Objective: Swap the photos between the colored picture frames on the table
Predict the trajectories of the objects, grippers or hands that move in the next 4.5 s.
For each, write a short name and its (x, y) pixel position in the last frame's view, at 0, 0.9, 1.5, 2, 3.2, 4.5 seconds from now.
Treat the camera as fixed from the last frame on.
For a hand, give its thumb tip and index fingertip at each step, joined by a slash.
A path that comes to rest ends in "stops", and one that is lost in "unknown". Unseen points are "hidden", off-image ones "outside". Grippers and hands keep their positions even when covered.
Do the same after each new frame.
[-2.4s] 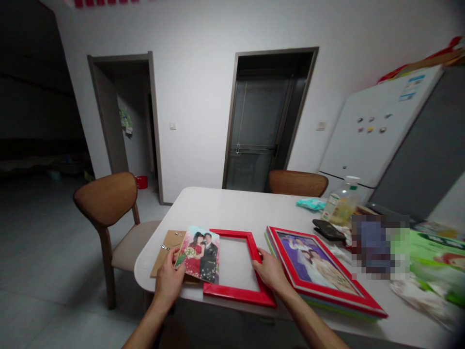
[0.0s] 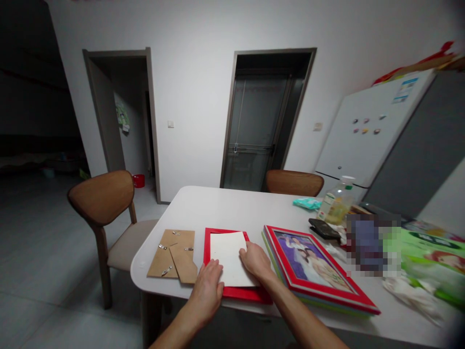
brown frame backing board: (174, 255) (169, 254) (229, 259) (230, 259) (225, 261) (225, 261)
left hand: (219, 284)/(223, 267) (155, 295)/(163, 269) (222, 285)/(225, 268) (227, 288)/(224, 270) (224, 296)/(220, 270) (223, 299)/(222, 269)
right hand: (243, 250)/(243, 249) (181, 275)/(183, 257) (249, 276)/(244, 264) (245, 280)/(240, 268) (245, 253)/(242, 256) (218, 258)/(213, 258)

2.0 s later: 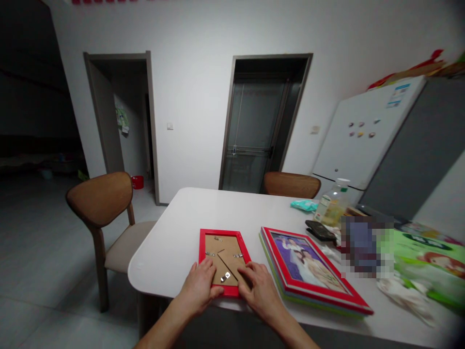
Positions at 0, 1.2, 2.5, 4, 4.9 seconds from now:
red picture frame: (226, 260) (223, 261) (223, 261) (221, 265) (271, 241)
brown frame backing board: (225, 259) (221, 261) (221, 261) (221, 261) (265, 240)
left hand: (223, 288)/(220, 271) (220, 297)/(217, 270) (219, 299)/(218, 270) (215, 307)/(214, 275) (269, 273)/(255, 252)
right hand: (242, 281)/(237, 269) (242, 254)/(239, 257) (215, 259)/(210, 259) (219, 236)/(221, 239) (260, 252)/(244, 249)

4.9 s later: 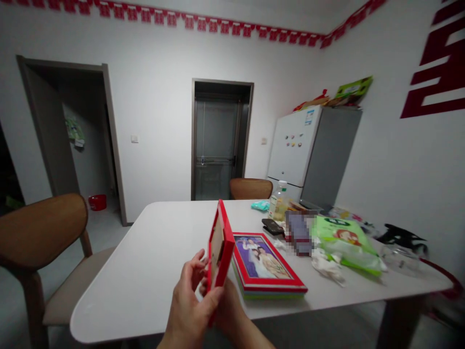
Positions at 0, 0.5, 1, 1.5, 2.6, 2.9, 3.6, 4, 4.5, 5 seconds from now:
red picture frame: (221, 248) (263, 249) (258, 256) (199, 232) (191, 234) (191, 234) (193, 232) (196, 247) (209, 300) (207, 300)
brown frame backing board: (216, 248) hidden hidden hidden hidden hidden hidden hidden (211, 296) (207, 298)
photo of couple with red dress: hidden (262, 247) (258, 254) (199, 230) (192, 230) (189, 231) (193, 230) (198, 244) hidden hidden
stack of red and green picture frames: (262, 260) (262, 260) (264, 291) (201, 254) (193, 233) stops
left hand: (216, 280)/(206, 262) (253, 271)/(242, 249) (248, 291)/(237, 262) (183, 258)/(182, 239) (195, 224)/(176, 202) (166, 207)/(182, 229) (185, 240)/(189, 254) (195, 254)/(194, 249) outside/(230, 310) (230, 344)/(233, 316)
right hand: (216, 260)/(204, 261) (275, 244)/(271, 238) (280, 260)/(275, 261) (213, 235)/(208, 235) (196, 226)/(204, 201) (205, 205)/(202, 228) (196, 252)/(196, 242) (201, 246)/(199, 237) (229, 271)/(216, 270) (224, 277)/(220, 266)

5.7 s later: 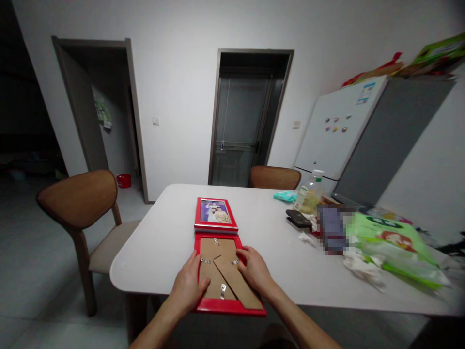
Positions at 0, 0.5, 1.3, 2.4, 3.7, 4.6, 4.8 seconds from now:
brown frame backing board: (224, 271) (224, 271) (224, 271) (221, 268) (166, 262) (160, 262) (160, 262)
left hand: (204, 278)/(200, 254) (200, 273)/(200, 255) (200, 272)/(201, 255) (201, 273)/(202, 254) (159, 255)/(156, 241) (240, 308)/(231, 263) (239, 288)/(244, 263)
right hand: (241, 261)/(234, 253) (230, 249)/(224, 245) (204, 260)/(204, 260) (224, 270)/(219, 260) (241, 266)/(235, 259) (250, 256)/(249, 242) (246, 253)/(248, 238)

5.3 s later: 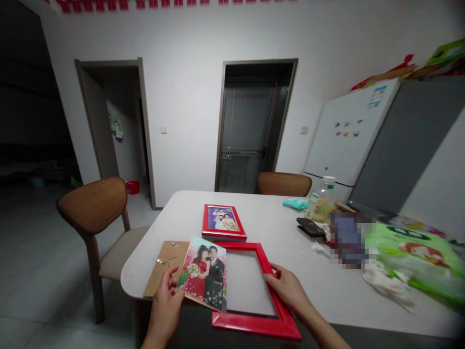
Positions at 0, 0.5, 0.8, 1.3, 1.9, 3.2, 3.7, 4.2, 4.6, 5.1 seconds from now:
brown frame backing board: (169, 267) (169, 267) (169, 267) (169, 267) (169, 267) (169, 267) (173, 269) (198, 267) (240, 278) (241, 279)
photo of couple with red dress: (204, 273) (205, 275) (205, 275) (204, 270) (244, 275) (240, 278) (243, 277) (243, 277) hidden hidden
left hand: (184, 284)/(179, 267) (181, 294)/(181, 276) (181, 297)/(180, 277) (200, 296)/(214, 278) (221, 282)/(215, 264) (236, 331)/(237, 289) (163, 307)/(165, 278) (189, 296)/(191, 274) (236, 314)/(236, 289) (242, 328)/(238, 298)
right hand: (268, 273)/(263, 263) (267, 272)/(266, 265) (267, 272)/(266, 266) (262, 271)/(259, 259) (257, 264)/(251, 253) (252, 268)/(249, 261) (191, 291)/(192, 278) (216, 293)/(208, 273) (267, 307)/(255, 290) (259, 300)/(251, 290)

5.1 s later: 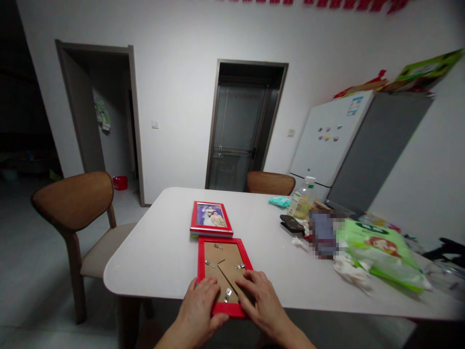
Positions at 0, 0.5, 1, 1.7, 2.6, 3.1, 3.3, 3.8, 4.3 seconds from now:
red picture frame: (227, 273) (227, 272) (226, 274) (221, 275) (220, 275) (222, 274) (223, 273) (225, 276) (231, 258)
left hand: (225, 318)/(222, 291) (222, 321)/(220, 291) (222, 320)/(218, 284) (221, 323)/(218, 285) (221, 322)/(215, 282) (221, 320)/(217, 283) (221, 320)/(216, 282) (229, 324)/(233, 293) (236, 296)/(227, 279)
right hand: (242, 292)/(235, 282) (243, 264)/(238, 267) (243, 266)/(239, 268) (209, 264)/(208, 271) (220, 254)/(217, 255) (228, 307)/(224, 310) (228, 320)/(223, 309) (253, 278)/(251, 265) (238, 266)/(232, 257)

